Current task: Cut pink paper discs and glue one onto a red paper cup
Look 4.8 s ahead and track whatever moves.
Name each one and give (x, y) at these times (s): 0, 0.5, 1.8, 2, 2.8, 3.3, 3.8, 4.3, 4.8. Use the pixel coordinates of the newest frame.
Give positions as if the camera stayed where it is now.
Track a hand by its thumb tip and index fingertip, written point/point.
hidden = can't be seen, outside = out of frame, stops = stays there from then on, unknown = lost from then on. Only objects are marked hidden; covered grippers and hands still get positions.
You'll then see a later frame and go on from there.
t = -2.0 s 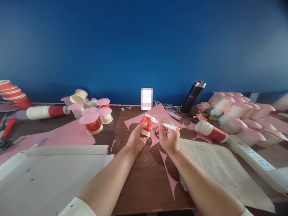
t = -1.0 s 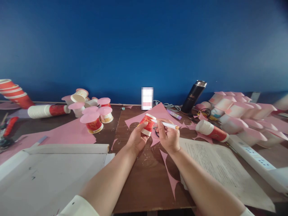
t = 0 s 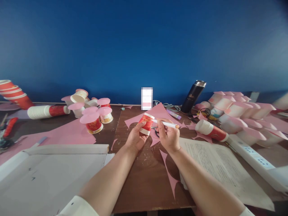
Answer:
red paper cup: (147, 124) (146, 124) (147, 122) (148, 121) (156, 117) (149, 115) stops
white marker pen: (166, 124) (166, 124) hidden hidden hidden (174, 117) (161, 124) stops
left hand: (145, 123)/(144, 121) (145, 122)/(143, 121) (138, 117)/(149, 117) (137, 116)/(150, 117) (153, 125)/(152, 122) (148, 123)/(147, 123) (151, 124)/(151, 124) stops
right hand: (159, 122)/(156, 122) (160, 122)/(157, 121) (155, 122)/(154, 116) (152, 124)/(153, 117) (161, 118)/(158, 115) (168, 117)/(166, 112) (157, 124)/(153, 121) stops

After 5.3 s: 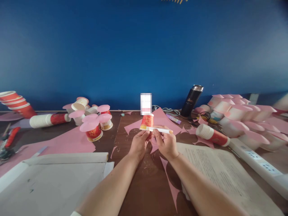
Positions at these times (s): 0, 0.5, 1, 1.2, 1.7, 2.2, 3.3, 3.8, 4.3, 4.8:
left hand: (151, 131)/(151, 131) (150, 130)/(151, 131) (150, 130)/(150, 131) (150, 130)/(150, 130) (149, 129)/(150, 130) (148, 129)/(148, 130) (146, 130)/(146, 129) stops

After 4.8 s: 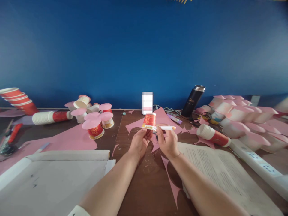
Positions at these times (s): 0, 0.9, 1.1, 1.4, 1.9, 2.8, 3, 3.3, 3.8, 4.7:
red paper cup: (149, 121) (149, 121) (149, 121) (148, 119) (156, 122) (155, 122) (150, 120) stops
white marker pen: (164, 128) (165, 127) (165, 127) (171, 125) hidden hidden (171, 127) (166, 129) (163, 129) (163, 129)
left hand: (146, 129)/(147, 128) (145, 129)/(146, 127) (145, 128)/(146, 127) (144, 127)/(145, 127) (149, 129)/(151, 129) (155, 130)/(155, 129) (151, 129)/(151, 128) stops
right hand: (158, 128)/(157, 126) (159, 128)/(157, 127) (159, 129)/(157, 128) (165, 123)/(163, 122) (159, 123)/(160, 122) (160, 123)/(161, 122) (166, 124)/(167, 119) (160, 129)/(157, 125) (158, 129)/(154, 126) (157, 129)/(154, 126)

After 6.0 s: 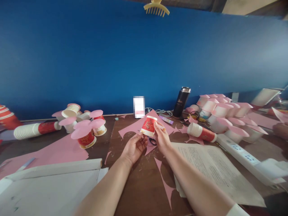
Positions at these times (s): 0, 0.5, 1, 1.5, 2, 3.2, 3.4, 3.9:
red paper cup: (149, 126) (148, 126) (143, 123) (146, 126) (144, 127) (136, 128) (135, 128) (133, 127)
white marker pen: (163, 127) (163, 126) (162, 126) (159, 127) hidden (153, 131) stops
left hand: (142, 133)/(143, 133) (147, 135)/(147, 133) (139, 133)/(139, 132) (140, 133)/(140, 132) (142, 131)/(144, 126) (136, 129)/(137, 127) (136, 129)/(137, 127) (133, 129)/(133, 125)
right hand: (155, 124)/(152, 124) (155, 124)/(155, 122) (157, 124)/(158, 121) (152, 125)/(155, 119) (149, 127)/(153, 120) (149, 131)/(147, 125) (149, 131)/(146, 126) (151, 131)/(151, 124)

